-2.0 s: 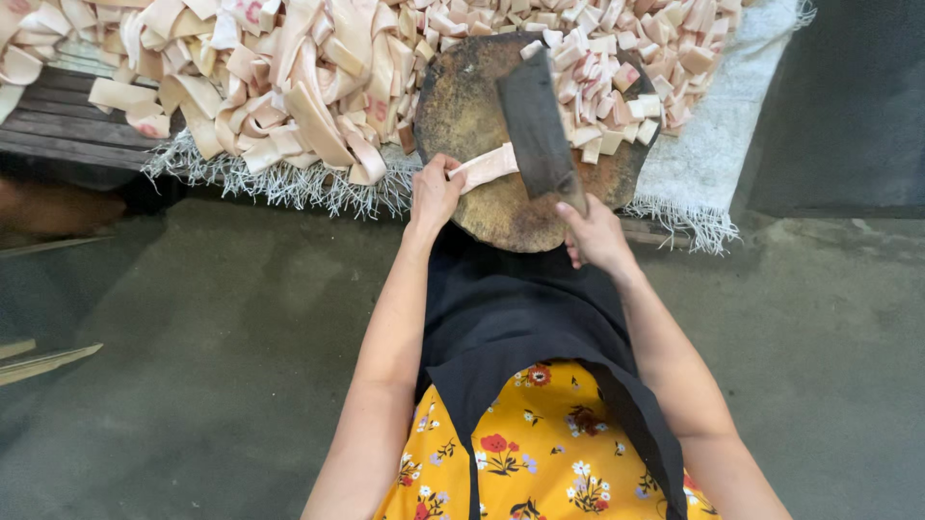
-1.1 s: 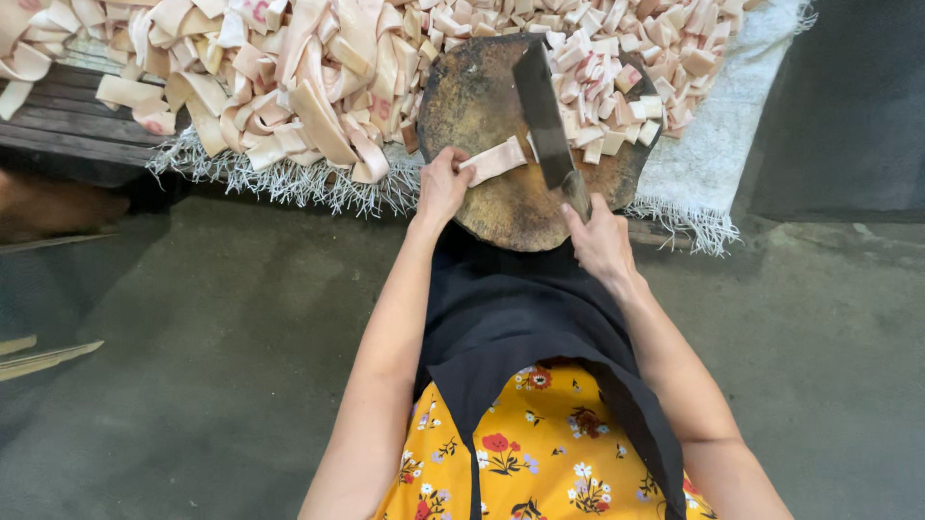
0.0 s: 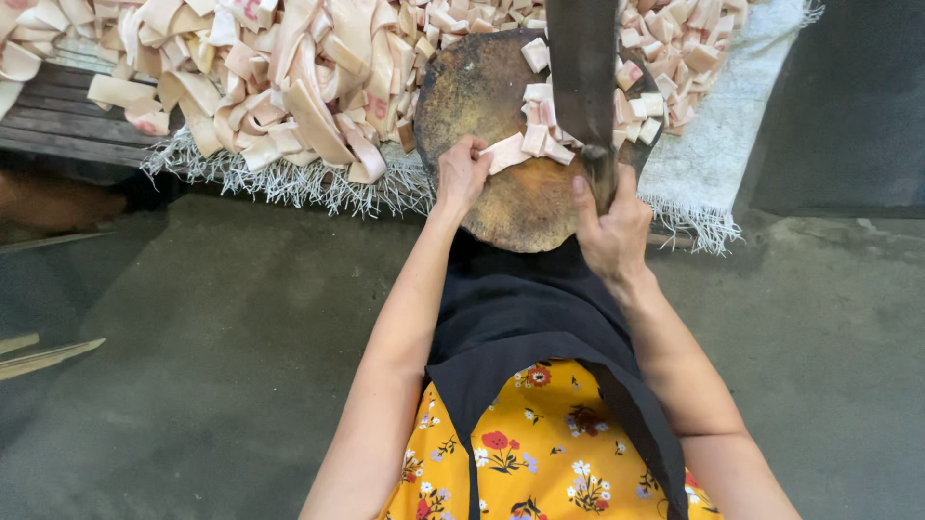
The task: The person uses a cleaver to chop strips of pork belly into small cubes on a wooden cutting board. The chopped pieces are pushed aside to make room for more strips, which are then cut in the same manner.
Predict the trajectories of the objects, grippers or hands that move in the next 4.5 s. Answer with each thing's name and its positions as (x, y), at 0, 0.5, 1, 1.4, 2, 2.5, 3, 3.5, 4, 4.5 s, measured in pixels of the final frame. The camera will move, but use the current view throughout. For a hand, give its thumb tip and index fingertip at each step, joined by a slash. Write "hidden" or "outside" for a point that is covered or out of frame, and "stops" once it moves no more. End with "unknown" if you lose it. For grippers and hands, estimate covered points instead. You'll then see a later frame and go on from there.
steel cleaver: (584, 72) (538, 127) (501, 123) (541, 102) (494, 164) (565, 124) (569, 122) stops
long narrow pork belly strip: hidden hidden hidden hidden (351, 146) (352, 95) (532, 129) (541, 135) (483, 116) (460, 105)
wide pork belly strip: hidden hidden hidden hidden hidden (310, 119) (522, 193) stops
heap of pork belly cubes: (619, 98) (619, 98) (619, 98) (619, 98) (619, 98) (589, 98) (608, 97) stops
left hand: (488, 156)/(482, 145) (488, 153)/(482, 147) (474, 144)/(474, 134) (489, 154)/(485, 144) (367, 170)/(349, 167) (348, 103)/(359, 103) (478, 107)/(470, 95) (512, 153)/(508, 139) (460, 131)/(444, 111) (422, 117)/(427, 127)
right hand: (580, 184)/(596, 180) (557, 207)/(566, 212) (529, 210)/(550, 203) (554, 195)/(562, 197) (539, 237)/(555, 231) (574, 210)/(594, 210) (575, 209)/(594, 205) stops

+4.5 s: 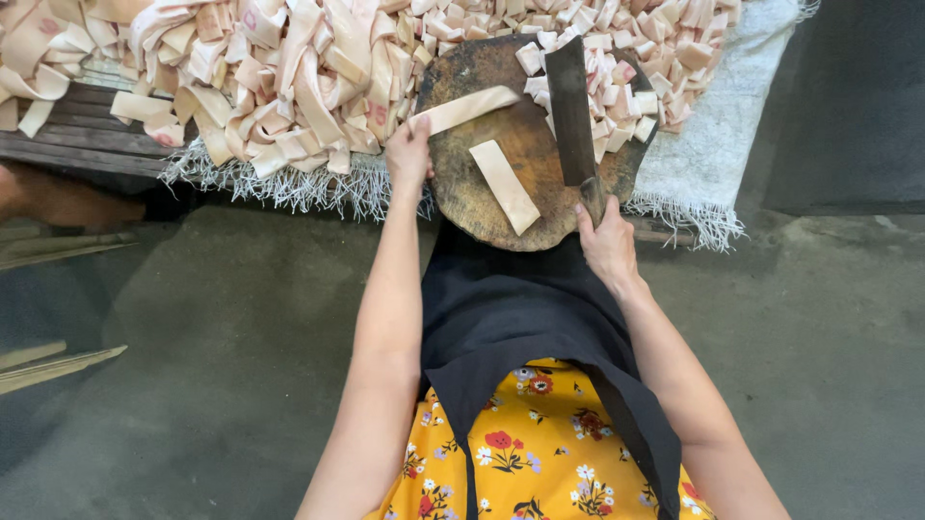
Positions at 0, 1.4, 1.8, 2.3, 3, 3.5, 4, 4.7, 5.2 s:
steel cleaver: (572, 118) (574, 120) (571, 122) (578, 119) (538, 96) (569, 81) (533, 127) (531, 117) (584, 76)
long narrow pork belly strip: (462, 110) (439, 133) stops
wide pork belly strip: (504, 186) (504, 186) (514, 202) (515, 161) (508, 162) (498, 163) (491, 167) (499, 170) (502, 158)
left hand: (426, 123)/(431, 133) (419, 132)/(408, 113) (513, 173)/(506, 153) (464, 175)/(486, 162) (470, 175)/(462, 169) (473, 170)/(465, 164) (472, 170)/(465, 164) (482, 174)/(474, 165) (483, 160)/(477, 155)
right hand: (579, 207)/(599, 200) (581, 209)/(599, 207) (579, 208)/(597, 204) (583, 206)/(599, 208) (559, 201)/(581, 196) (586, 190)/(599, 187) (561, 208)/(578, 212) (554, 195)/(580, 192) (589, 195)/(605, 181)

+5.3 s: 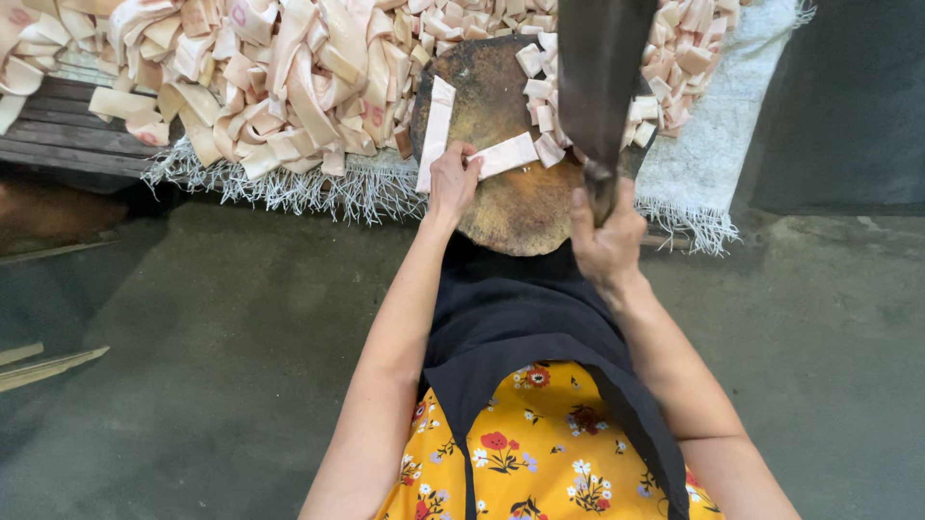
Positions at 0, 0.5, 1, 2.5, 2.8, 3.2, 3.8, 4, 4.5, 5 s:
steel cleaver: (600, 72) (547, 116) (512, 121) (508, 177) (553, 142) (565, 136) (516, 106) (516, 117) (555, 76) (534, 131)
long narrow pork belly strip: (435, 131) (435, 131) (435, 131) (436, 124) (449, 114) (494, 142) (482, 162) (474, 163) (473, 167) (480, 164)
left hand: (478, 157)/(471, 151) (481, 157)/(476, 147) (488, 150)/(482, 141) (439, 167)/(418, 164) (455, 129)/(445, 113) (463, 149)/(458, 138) (446, 174)/(438, 166) (441, 173)/(433, 166) (439, 173)/(433, 165) (449, 171)/(443, 164)
right hand: (580, 195)/(593, 182) (567, 199)/(580, 201) (538, 206)/(560, 205) (549, 254)/(566, 249) (576, 219)/(594, 218) (578, 218)/(588, 227) (538, 198)/(561, 192) (546, 206)/(562, 208) (568, 188)/(586, 180) (562, 211)/(576, 213)

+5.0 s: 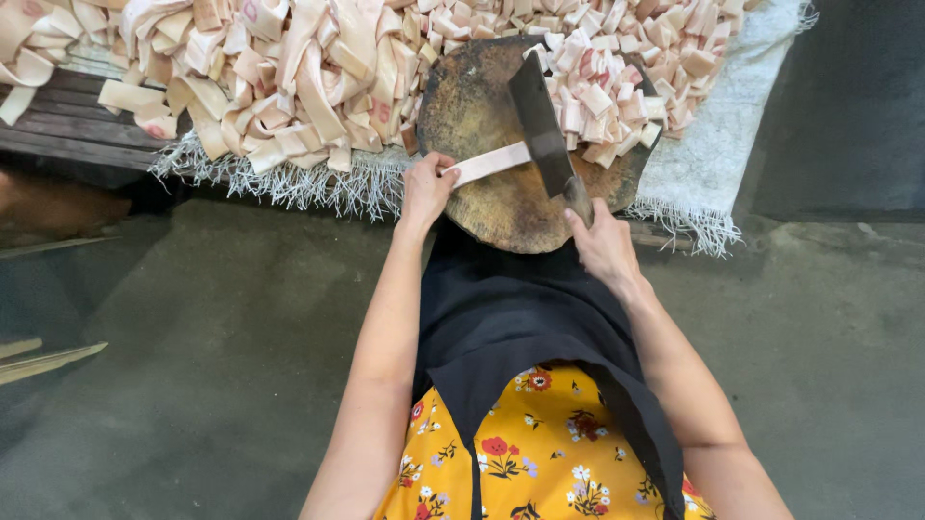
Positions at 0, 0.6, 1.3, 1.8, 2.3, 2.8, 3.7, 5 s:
steel cleaver: (542, 131) (519, 125) (535, 80) (549, 88) (516, 130) (516, 96) (712, 130) outside
heap of pork belly cubes: (600, 95) (600, 95) (600, 95) (600, 95) (600, 95) (600, 95) (614, 95) outside
left hand: (455, 170)/(449, 163) (464, 165)/(456, 160) (474, 157)/(467, 149) (481, 158)/(477, 147) (480, 161)/(475, 152) (470, 152)/(471, 146) (573, 171)/(542, 126) unknown
right hand: (569, 212)/(582, 214) (543, 210)/(567, 207) (553, 190)/(569, 184) (568, 195)/(582, 187) (546, 216)/(561, 216) (541, 211)/(558, 197) (659, 222)/(665, 233) (669, 65)/(669, 76)

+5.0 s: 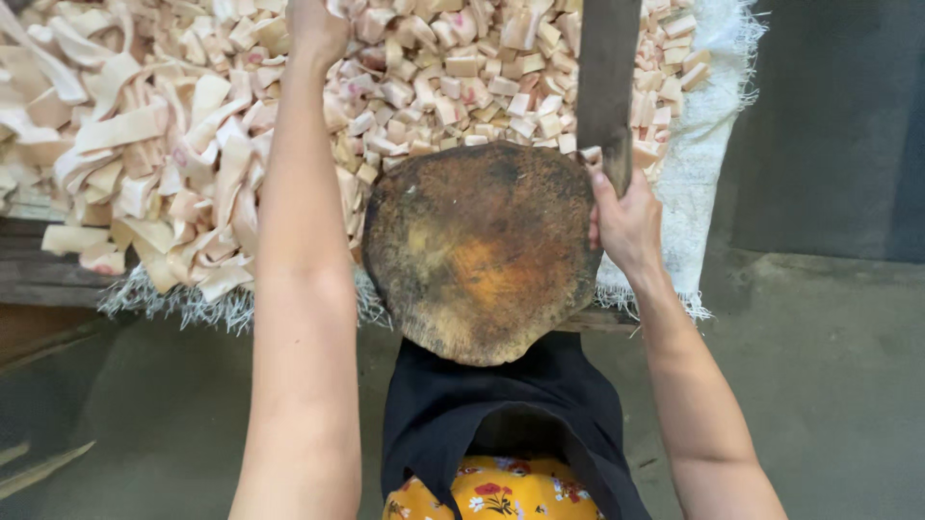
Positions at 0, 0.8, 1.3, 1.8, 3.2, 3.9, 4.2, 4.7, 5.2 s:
steel cleaver: (608, 65) (554, 231) (558, 226) (551, 219) (486, 223) (483, 216) (502, 220) (471, 216) (502, 199)
tapered pork belly strip: hidden (287, 156) (320, 209) (474, 245) (468, 254) (470, 250) (463, 252) (471, 248) (471, 245)
right hand: (597, 172)/(601, 178) (563, 316)/(578, 314) (564, 310)/(581, 308) (561, 305)/(578, 297) (516, 300)/(539, 293) (517, 299)/(538, 293) (527, 296)/(537, 299) (508, 303)/(533, 296) (525, 304)/(538, 295)

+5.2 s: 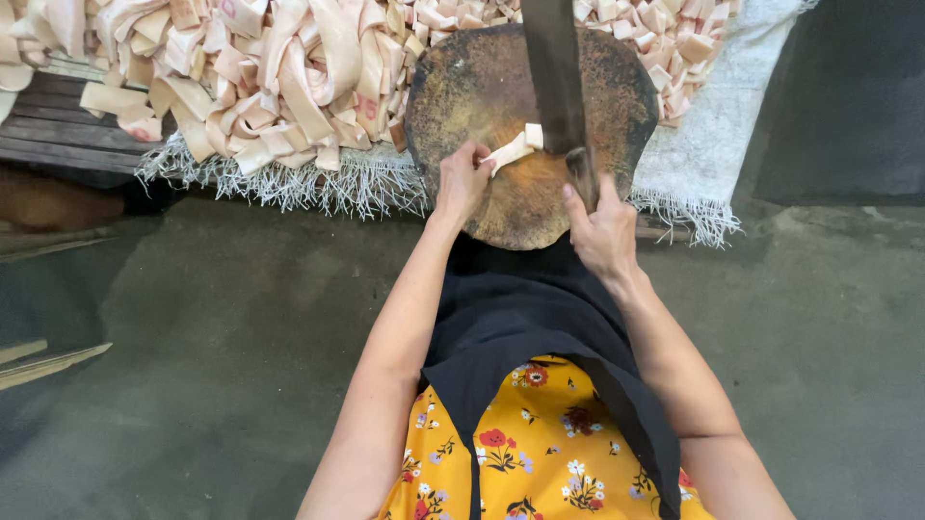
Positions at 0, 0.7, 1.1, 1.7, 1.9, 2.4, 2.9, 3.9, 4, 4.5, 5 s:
steel cleaver: (556, 78) (541, 89) (490, 124) (483, 167) (516, 160) (588, 114) (594, 106) (570, 98) (584, 71) (546, 96) (620, 59)
thick pork belly strip: (335, 46) (335, 46) (335, 46) (335, 46) (342, 41) (381, 13) (496, 143) (494, 140) (496, 140) (492, 138) (493, 149)
small cluster of pork belly cubes: hidden hidden (545, 132) (545, 132) (549, 131) (612, 106) stops
left hand: (490, 162)/(484, 155) (482, 156)/(481, 148) (482, 158)/(477, 150) (355, 114)/(344, 102) (355, 90)/(333, 70) (391, 52)/(381, 35) (420, 108)/(416, 97) (453, 149)/(446, 141) (450, 151)/(443, 141) (448, 153)/(442, 144) (450, 159)/(443, 149)
right hand: (567, 191)/(579, 188) (559, 198)/(571, 194) (524, 212)/(547, 204) (533, 247)/(550, 237) (558, 240)/(574, 238) (592, 202)/(607, 212) (590, 195)/(605, 197) (587, 193)/(603, 191) (596, 185)/(609, 178) (564, 188)/(584, 185) (598, 178)/(614, 170)

